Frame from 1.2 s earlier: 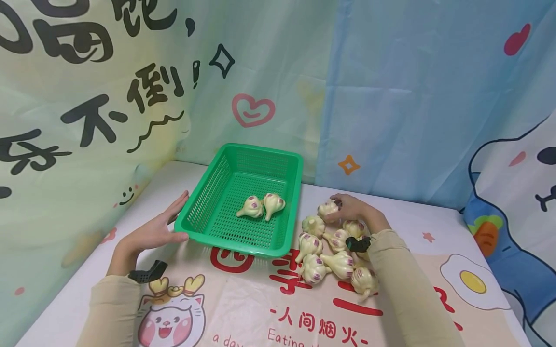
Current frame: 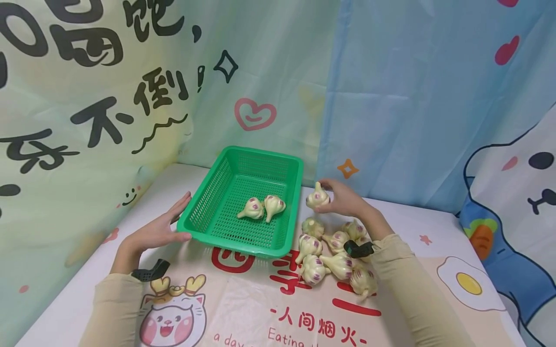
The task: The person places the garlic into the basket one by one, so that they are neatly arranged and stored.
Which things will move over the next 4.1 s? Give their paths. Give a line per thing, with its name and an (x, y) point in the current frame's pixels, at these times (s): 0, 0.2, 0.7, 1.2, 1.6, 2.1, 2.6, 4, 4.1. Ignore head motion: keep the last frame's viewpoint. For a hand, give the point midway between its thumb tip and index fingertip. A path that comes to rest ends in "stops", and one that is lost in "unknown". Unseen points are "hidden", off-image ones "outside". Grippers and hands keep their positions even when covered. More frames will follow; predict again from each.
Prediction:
white garlic bulb with purple streaks: (318, 198) (311, 194) (284, 196) (252, 195) (243, 199) (236, 206) (233, 209) (232, 214) (232, 214)
right hand: (321, 194) (315, 191) (289, 191) (258, 190) (249, 194) (243, 201) (240, 207) (249, 197) (256, 193)

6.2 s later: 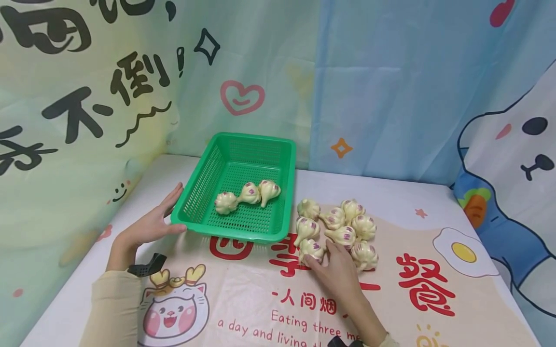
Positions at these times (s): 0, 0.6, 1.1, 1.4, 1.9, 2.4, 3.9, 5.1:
white garlic bulb with purple streaks: (311, 252) (309, 256) (309, 255) (310, 252) (311, 236) (293, 215) (257, 208) (253, 218)
right hand: (323, 245) (318, 248) (318, 248) (318, 245) (319, 230) (302, 209) (262, 204) (264, 216)

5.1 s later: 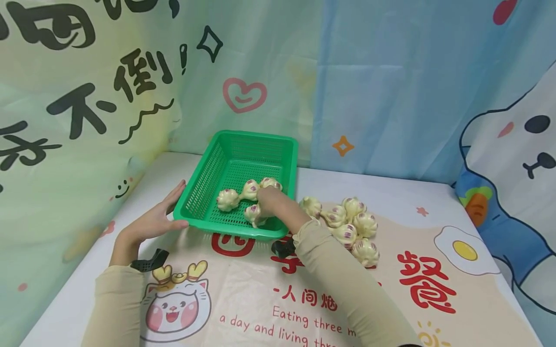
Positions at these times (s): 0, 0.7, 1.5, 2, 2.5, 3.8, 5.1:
white garlic bulb with purple streaks: (307, 225) (307, 225) (307, 225) (307, 225) (307, 224) (309, 215) (268, 180)
right hand: (265, 214) (261, 210) (306, 196) (309, 224) (310, 226) (313, 216) (273, 182)

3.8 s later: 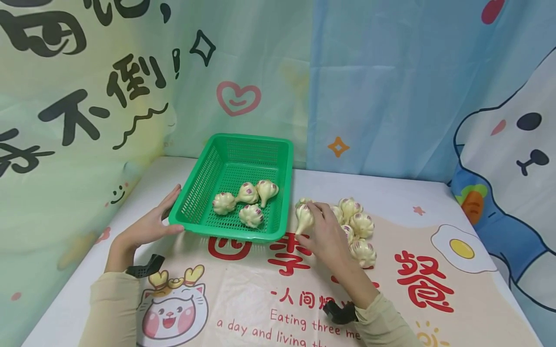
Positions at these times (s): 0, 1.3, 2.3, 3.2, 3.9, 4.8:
white garlic bulb with purple streaks: (304, 217) (262, 182) (257, 172) (254, 177) stops
right hand: (308, 217) (268, 184) (264, 172) (261, 178) (261, 180) (285, 164)

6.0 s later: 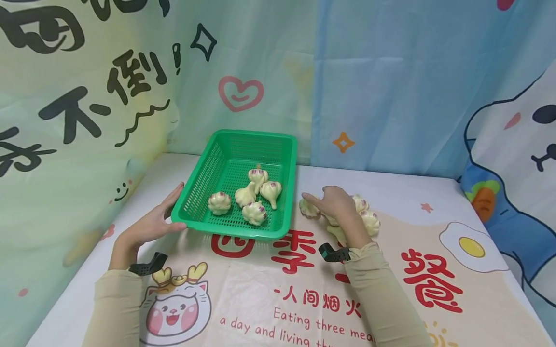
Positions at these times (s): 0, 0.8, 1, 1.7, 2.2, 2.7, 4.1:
white garlic bulb with purple streaks: (309, 206) (305, 201) (304, 202) (306, 197) (307, 185) (293, 177) (254, 173)
right hand: (319, 194) (309, 211) (309, 211) (309, 203) (311, 188) (300, 180) (262, 174)

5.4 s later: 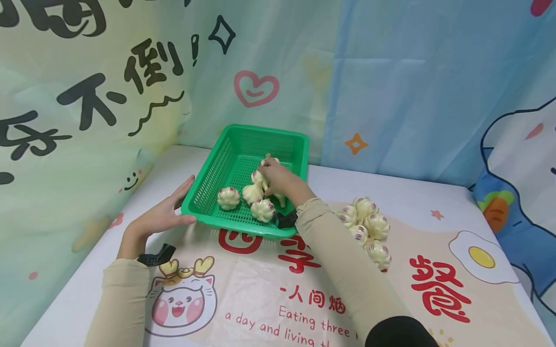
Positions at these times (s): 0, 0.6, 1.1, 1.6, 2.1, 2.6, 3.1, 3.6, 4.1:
right hand: (267, 181) (265, 180) (272, 164) (329, 172) (369, 208) (383, 246) (386, 244) (380, 248) (378, 249)

